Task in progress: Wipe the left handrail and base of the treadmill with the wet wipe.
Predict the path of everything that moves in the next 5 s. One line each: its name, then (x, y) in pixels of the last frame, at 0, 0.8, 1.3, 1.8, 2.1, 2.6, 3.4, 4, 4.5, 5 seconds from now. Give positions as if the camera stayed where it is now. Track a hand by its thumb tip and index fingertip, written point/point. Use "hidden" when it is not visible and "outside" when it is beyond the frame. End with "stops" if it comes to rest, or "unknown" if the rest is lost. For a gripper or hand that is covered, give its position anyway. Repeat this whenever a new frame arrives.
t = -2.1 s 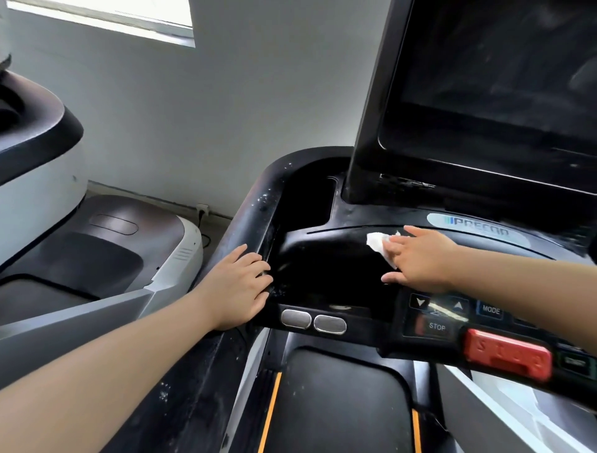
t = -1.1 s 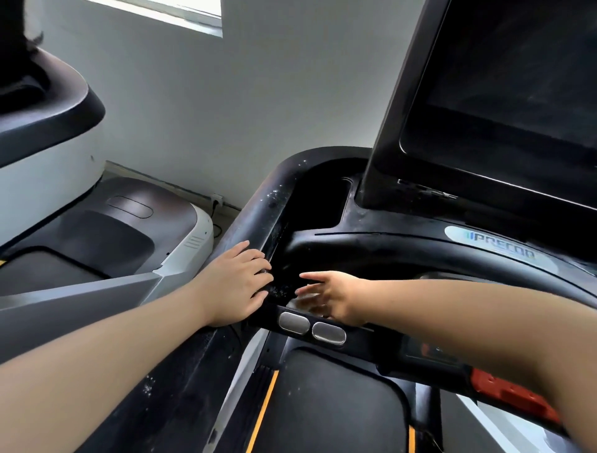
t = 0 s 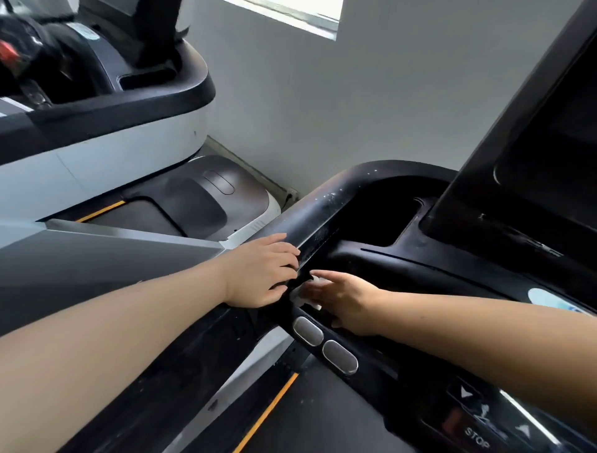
white wet wipe: (304, 295) (311, 293) (330, 287) (294, 295) (340, 325) (300, 315) (289, 298) (351, 374) (277, 310) (365, 380)
left hand: (288, 284)/(289, 279) (286, 283)/(287, 279) (283, 276)/(287, 274) (261, 295)/(273, 292) stops
right hand: (327, 320)/(303, 295) (326, 321)/(302, 299) (339, 302)/(328, 288) (282, 352)/(291, 318) (322, 402)/(343, 349) (305, 357)/(313, 317) (275, 365)/(283, 329) (375, 435)/(370, 386) (274, 352)/(269, 309) (368, 448)/(353, 394)

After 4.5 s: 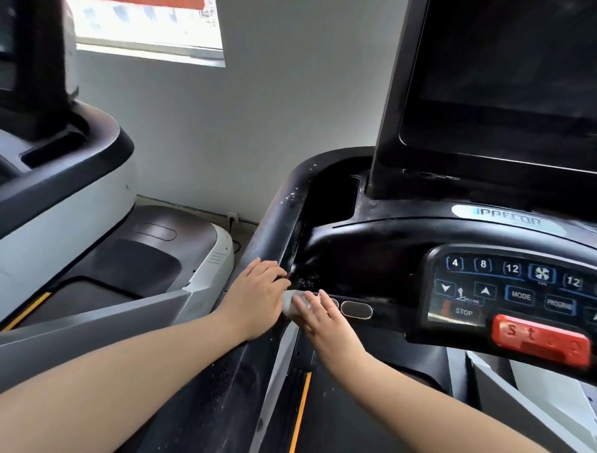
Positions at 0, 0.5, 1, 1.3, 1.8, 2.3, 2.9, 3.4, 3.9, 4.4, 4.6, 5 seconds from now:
white wet wipe: (291, 302) (380, 318) (334, 293) (305, 275) (300, 232) (290, 255) (298, 231) (299, 213) (302, 242) (298, 230) (307, 204) (305, 219)
left hand: (280, 292)/(286, 290) (280, 291)/(285, 288) (279, 293)/(285, 288) (278, 283)/(279, 270) (261, 260)/(264, 253) (257, 242)/(267, 245) (273, 240)/(273, 212) (270, 248)/(272, 216) (268, 250)/(269, 219) stops
right hand: (303, 336)/(285, 304) (403, 364)/(377, 331) (327, 315)/(327, 282) (301, 287)/(303, 255) (276, 223)/(279, 230) (265, 268)/(290, 248) (276, 241)/(299, 221) (282, 221)/(300, 204) (306, 246)/(304, 239) (288, 243)/(291, 226) (298, 213)/(304, 199) (297, 230)/(296, 215)

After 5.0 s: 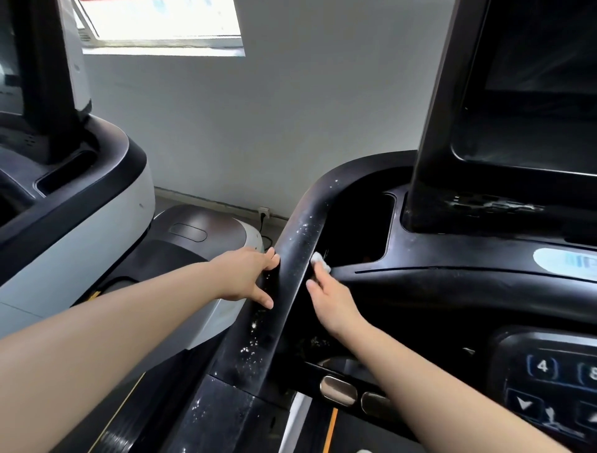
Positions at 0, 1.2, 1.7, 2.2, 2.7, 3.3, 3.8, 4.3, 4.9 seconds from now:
white wet wipe: (319, 262) (320, 251) (288, 248) (295, 232) (297, 213) (311, 189) (338, 174) (365, 159) (388, 154)
left hand: (271, 305)/(273, 261) (275, 306)/(278, 259) (269, 299)/(284, 253) (270, 298)/(285, 249) (268, 276)/(272, 245) (296, 238)/(303, 194) (335, 204)/(338, 166) (357, 182)/(381, 163) (391, 171)/(410, 152)
right hand: (308, 280)/(309, 254) (299, 251)/(325, 242) (269, 288)/(286, 250) (300, 251)/(291, 227) (302, 225)/(292, 212) (306, 206)/(304, 191) (327, 196)/(324, 177) (375, 185)/(376, 171) (418, 167)/(433, 149)

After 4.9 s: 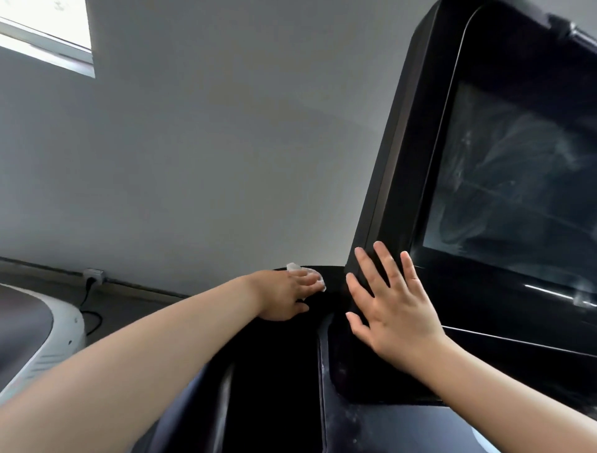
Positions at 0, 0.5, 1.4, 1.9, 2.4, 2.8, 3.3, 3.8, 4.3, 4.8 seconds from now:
white wet wipe: (305, 274) (330, 264) (270, 273) (199, 342) outside (230, 342) (237, 334) outside outside hidden
left hand: (312, 300)/(328, 274) (334, 286)/(348, 267) (272, 297)/(287, 272) (205, 383)/(219, 332) outside (246, 389)/(248, 344) (250, 385)/(255, 339) outside outside unknown
right hand: (352, 311)/(360, 283) (351, 309)/(359, 276) (351, 306)/(359, 282) (292, 381)/(290, 344) (268, 375)/(246, 332) (279, 351)/(251, 314) (280, 358)/(254, 315) outside outside unknown

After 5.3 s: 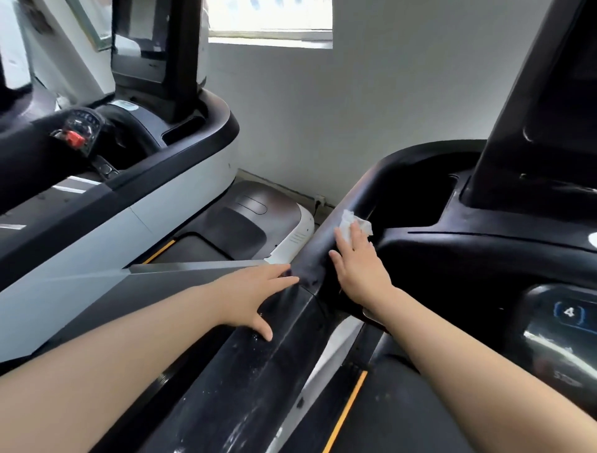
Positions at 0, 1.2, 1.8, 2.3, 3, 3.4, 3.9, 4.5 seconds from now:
white wet wipe: (354, 225) (339, 224) (327, 264) (362, 224) (366, 218) (378, 200) (324, 297) (354, 263)
right hand: (330, 250)/(338, 225) (328, 247)/(326, 225) (295, 297)/(323, 267) (330, 242)/(358, 225) (336, 231)/(354, 215) (351, 209)/(369, 193) (281, 325)/(319, 294) (326, 267)/(345, 260)

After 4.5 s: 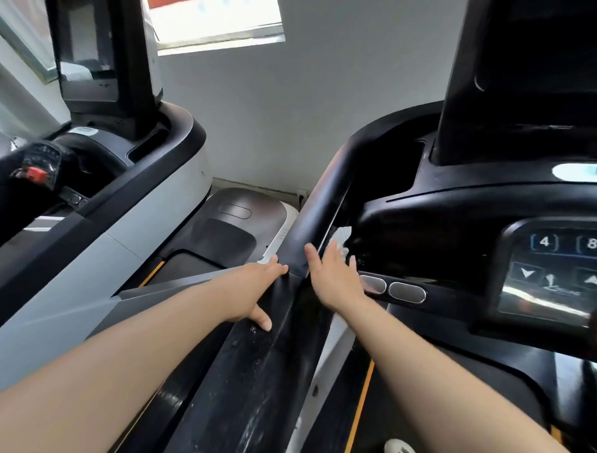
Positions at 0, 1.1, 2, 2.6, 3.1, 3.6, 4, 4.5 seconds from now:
white wet wipe: (340, 241) (349, 216) (353, 201) (344, 222) (340, 247) (331, 282) (330, 318) (322, 305)
left hand: (271, 324)/(288, 259) (270, 327)/(285, 262) (270, 325)/(286, 260) (269, 325)/(286, 261) (270, 328)/(285, 261) (271, 326)/(287, 260) (276, 325)/(292, 258) (265, 381)/(289, 286)
right hand: (312, 249)/(331, 241) (355, 206)/(351, 202) (355, 222)/(342, 206) (344, 246)/(336, 217) (323, 270)/(322, 244) (315, 332)/(320, 281) (308, 351)/(316, 308) (306, 339)/(322, 297)

